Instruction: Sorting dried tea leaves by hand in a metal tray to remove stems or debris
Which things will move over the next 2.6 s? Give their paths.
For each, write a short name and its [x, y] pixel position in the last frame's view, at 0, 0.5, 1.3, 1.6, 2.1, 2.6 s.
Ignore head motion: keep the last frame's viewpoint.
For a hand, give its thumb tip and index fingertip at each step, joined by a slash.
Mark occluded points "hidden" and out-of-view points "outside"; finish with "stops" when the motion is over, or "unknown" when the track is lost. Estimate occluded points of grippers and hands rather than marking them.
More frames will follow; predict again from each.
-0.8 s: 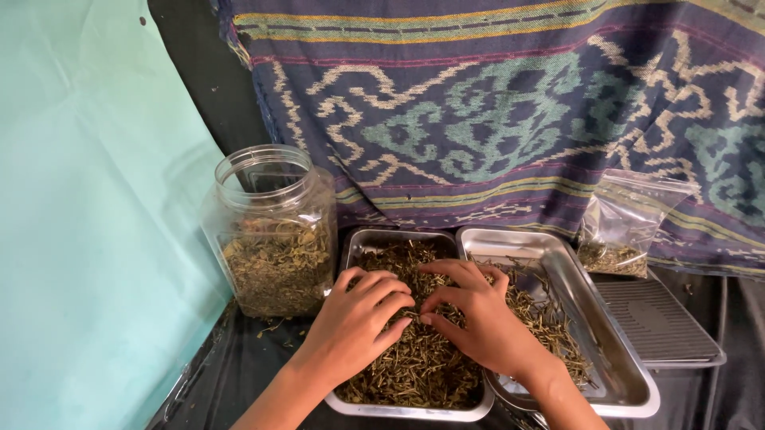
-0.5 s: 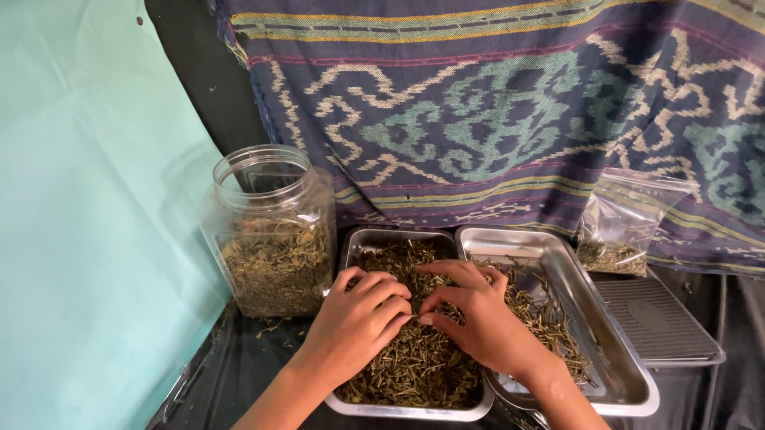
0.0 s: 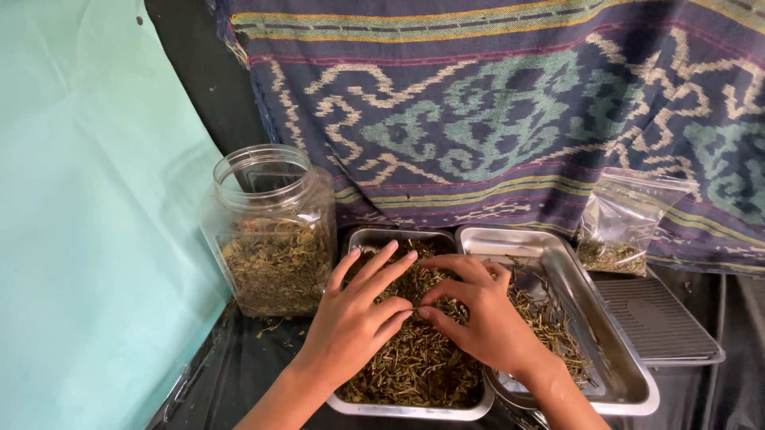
dried tea leaf piece: hidden hidden hidden hidden [418, 315] [395, 289]
left hand: [408, 314]/[405, 313] [404, 314]/[401, 314] [396, 303]/[394, 306] [395, 303]/[393, 309] [414, 318]/[410, 318] [398, 291]/[397, 284]
right hand: [421, 313]/[424, 312] [419, 315]/[417, 313] [457, 297]/[467, 297] [440, 333]/[435, 326] [421, 320]/[423, 317] [416, 335]/[422, 329]

